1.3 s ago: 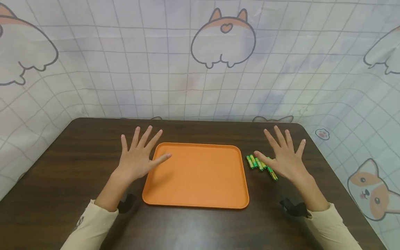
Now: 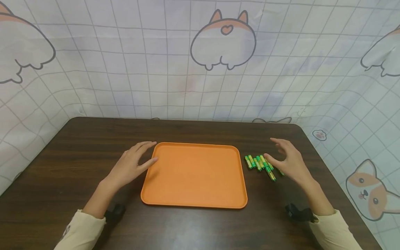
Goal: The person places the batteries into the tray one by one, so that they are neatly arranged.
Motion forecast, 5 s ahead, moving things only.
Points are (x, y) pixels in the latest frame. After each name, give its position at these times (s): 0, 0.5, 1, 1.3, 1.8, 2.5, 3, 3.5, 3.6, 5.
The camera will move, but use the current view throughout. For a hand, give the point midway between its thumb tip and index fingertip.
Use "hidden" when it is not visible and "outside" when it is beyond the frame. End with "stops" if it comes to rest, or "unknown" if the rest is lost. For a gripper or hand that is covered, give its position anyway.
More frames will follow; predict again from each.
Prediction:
green and yellow battery: (281, 172) (281, 172) (281, 172) (281, 172) (281, 172) (279, 169) (276, 166) (270, 164) (268, 164) (246, 159)
left hand: (158, 151) (156, 158) (155, 162) (154, 164) stops
right hand: (264, 147) (267, 153) (271, 160) (273, 164) (275, 168) (275, 167) (273, 165) (266, 164) (265, 164) (243, 159)

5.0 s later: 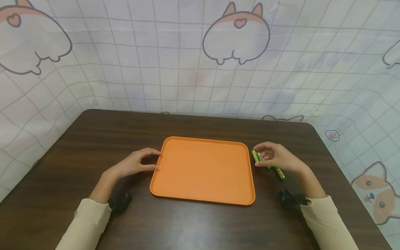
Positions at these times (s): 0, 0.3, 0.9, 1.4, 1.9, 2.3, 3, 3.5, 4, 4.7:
green and yellow battery: (256, 156) (250, 155) (239, 150) (226, 147) (213, 141) (203, 142) (188, 146) (179, 146) (172, 148) (165, 150)
right hand: (252, 156) (247, 155) (237, 150) (224, 148) (212, 142) (202, 143) (187, 146) (178, 146) (171, 148) (165, 149)

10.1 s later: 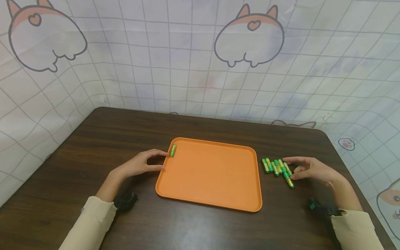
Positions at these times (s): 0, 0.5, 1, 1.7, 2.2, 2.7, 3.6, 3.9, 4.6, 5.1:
green and yellow battery: (288, 169) (287, 168) (289, 164) (278, 159) (265, 157) (254, 156) (236, 148) (227, 147) (211, 149) (203, 148)
right hand: (283, 166) (283, 166) (284, 162) (274, 158) (261, 156) (251, 154) (233, 148) (225, 147) (209, 148) (200, 147)

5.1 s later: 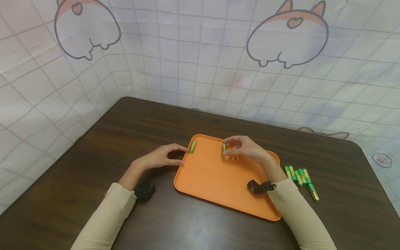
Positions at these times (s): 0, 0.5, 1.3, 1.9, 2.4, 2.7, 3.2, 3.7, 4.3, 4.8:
green and yellow battery: (224, 148) (213, 145) (199, 147) stops
right hand: (222, 147) (212, 144) (198, 145) (194, 146) (195, 145) (197, 143) (206, 144) (216, 147) (231, 148) (244, 149)

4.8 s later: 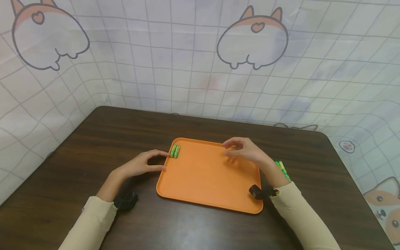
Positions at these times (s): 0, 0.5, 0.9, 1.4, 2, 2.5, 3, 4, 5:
right hand: (223, 149) (236, 149) (246, 152) (259, 156) (271, 159) (277, 162) (277, 163) stops

